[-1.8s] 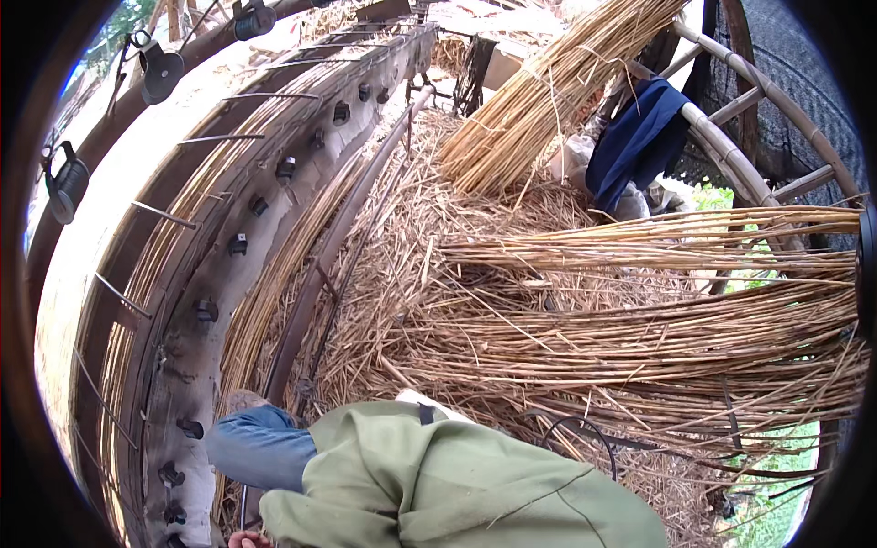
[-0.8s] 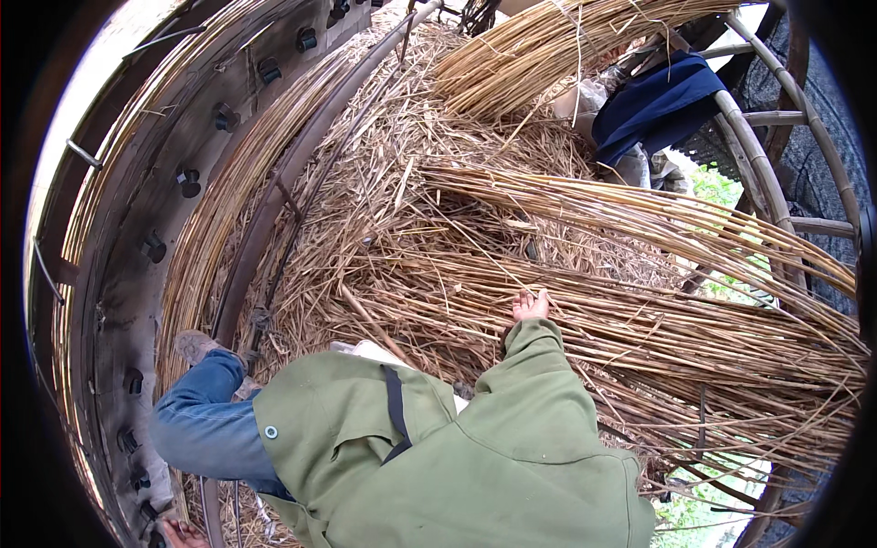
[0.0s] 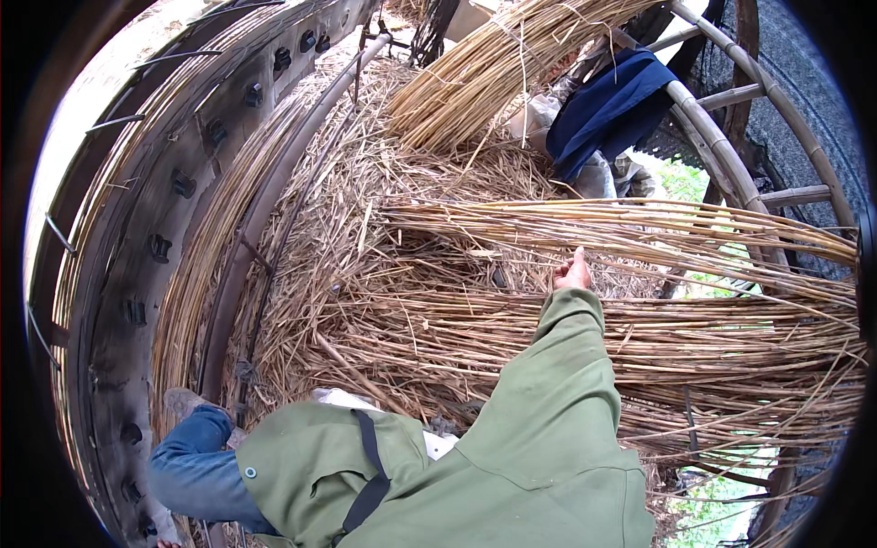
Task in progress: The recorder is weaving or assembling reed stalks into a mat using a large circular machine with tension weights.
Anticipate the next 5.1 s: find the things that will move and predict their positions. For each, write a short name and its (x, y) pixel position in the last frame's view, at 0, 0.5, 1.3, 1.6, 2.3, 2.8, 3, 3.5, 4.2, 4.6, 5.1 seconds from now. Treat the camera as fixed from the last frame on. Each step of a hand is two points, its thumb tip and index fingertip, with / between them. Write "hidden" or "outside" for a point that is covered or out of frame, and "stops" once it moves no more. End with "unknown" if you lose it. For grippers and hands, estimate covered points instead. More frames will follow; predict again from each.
small bunch of reed stalks: hidden (599, 239) hidden hidden hidden hidden hidden hidden outside (218, 501) (221, 472)
left hand: (159, 547)/outside outside outside outside (180, 531)/(177, 521) (219, 527)/(212, 514) (217, 547)/(216, 538) outside outside outside outside
right hand: (577, 245)/(570, 257) (563, 216)/(560, 230) (459, 202)/(447, 202) (396, 214)/(403, 204) (242, 275)/(243, 260) outside outside (205, 546)/(196, 543) (145, 522)/(129, 521) unknown

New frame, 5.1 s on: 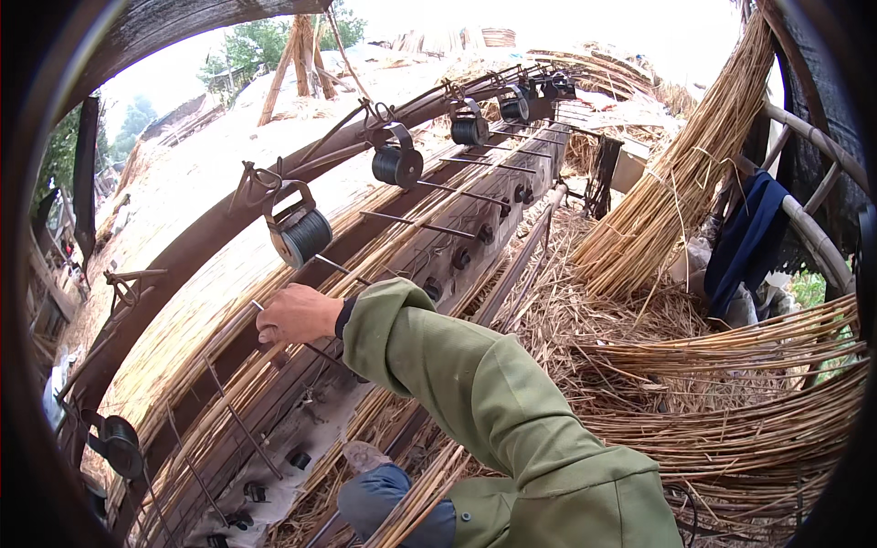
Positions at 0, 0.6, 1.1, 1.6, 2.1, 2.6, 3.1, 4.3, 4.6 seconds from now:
small bunch of reed stalks: (411, 510) (411, 513) outside outside outside outside outside outside outside
single reed stalk: (322, 295) (337, 246) (292, 284) hidden hidden hidden hidden hidden hidden
thin pale reed stalks: hidden hidden hidden hidden hidden hidden outside (170, 504) (170, 442)
right hand: (278, 344)/(276, 329) (307, 291)/(310, 293) (424, 317)/(422, 308) (480, 463)/(453, 430) outside/(378, 544) (371, 545)/(365, 543) (324, 503)/(308, 499) (259, 429)/(253, 423) (216, 393)/(211, 389)

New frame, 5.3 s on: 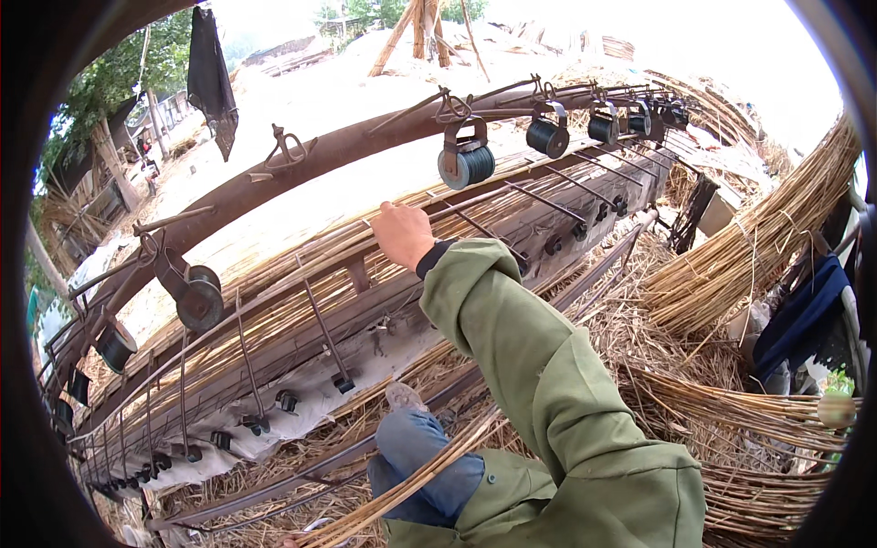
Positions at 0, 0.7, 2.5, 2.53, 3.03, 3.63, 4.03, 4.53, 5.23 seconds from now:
small bunch of reed stalks: (377, 507) (262, 531) (191, 421) (191, 418) (203, 432) (184, 491) (176, 463) (174, 460) (229, 520)
left hand: (301, 547)/(285, 531) (311, 506)/(310, 501) (198, 487)/(199, 481) (191, 481)/(193, 477) (244, 459)/(232, 428) (205, 475)/(209, 464) (201, 439)/(214, 434) (196, 443)/(208, 439) (210, 526)/(213, 519)
right hand: (385, 232)/(383, 228) (415, 485)/(397, 466) (380, 437)/(373, 427) (392, 429)/(385, 421) (414, 428)/(412, 416) (332, 448)/(307, 440) (319, 438)/(297, 425) (337, 423)/(314, 414) (303, 428)/(281, 398)

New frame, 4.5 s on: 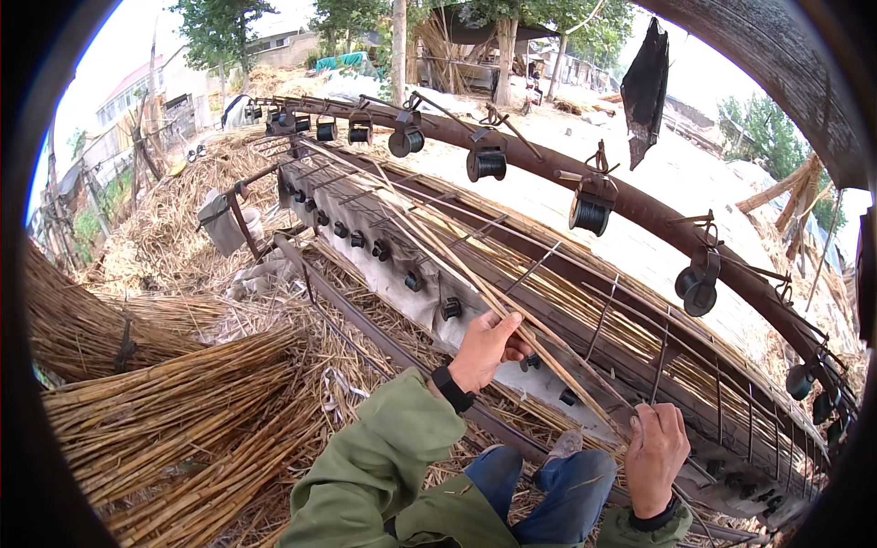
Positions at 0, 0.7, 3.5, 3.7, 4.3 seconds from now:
small bunch of reed stalks: (486, 295) (413, 357) (428, 383) (410, 361) (448, 321)
left hand: (515, 311)/(519, 319) (421, 344)/(428, 344) (432, 375)/(432, 373) (466, 383)/(464, 381) (533, 434)/(535, 407)
right hand: (636, 426)/(641, 409) (598, 401)/(613, 373) (627, 450)/(632, 462) (621, 454)/(630, 467) (586, 458)/(599, 444)

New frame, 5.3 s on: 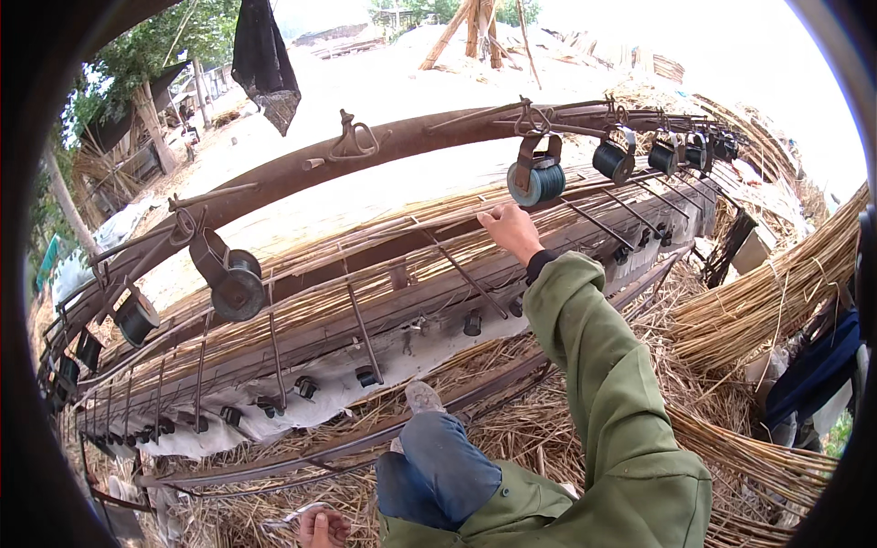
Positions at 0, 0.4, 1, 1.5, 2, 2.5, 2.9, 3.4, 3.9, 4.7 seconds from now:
small bunch of reed stalks: (343, 253) (361, 261) hidden hidden hidden hidden hidden hidden hidden hidden
left hand: (321, 519)/(321, 514) (342, 502)/(348, 499) (394, 493)/(401, 485) (381, 499)/(386, 491) (383, 496)/(389, 489) outside unknown
right hand: (480, 218)/(489, 222) (488, 258)/(492, 250) (464, 445)/(463, 422) (404, 428)/(395, 408) (428, 433)/(424, 424) (404, 412)/(413, 417) (410, 394)/(419, 404) (416, 405)/(419, 410) (416, 411)/(418, 417) (460, 458)/(437, 464)

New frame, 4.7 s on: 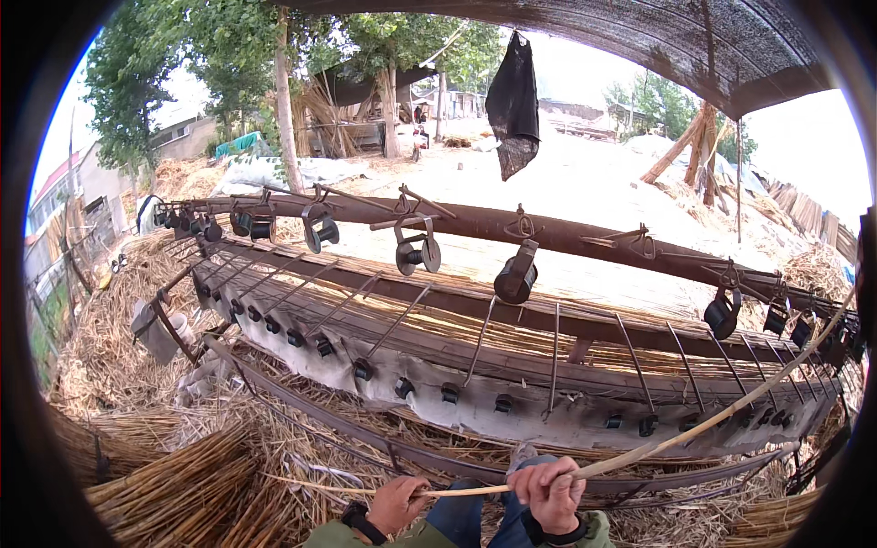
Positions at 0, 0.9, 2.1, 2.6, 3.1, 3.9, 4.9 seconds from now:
long thick reed stalk: (617, 462) (441, 490) (430, 468) (365, 381) (352, 365) (358, 367) (432, 395)
left hand: (429, 497)/(425, 485) (332, 449)/(342, 456) (325, 421)/(333, 426) (388, 393)/(398, 396) (370, 370)/(379, 370) (380, 379)/(389, 382) (368, 368)/(375, 364)
right hand: (578, 475)/(554, 476) (731, 482)/(719, 483) (690, 476)/(683, 469) (700, 471)/(686, 465) (699, 474)/(704, 461) (720, 488)/(715, 480) (709, 475)/(704, 465)

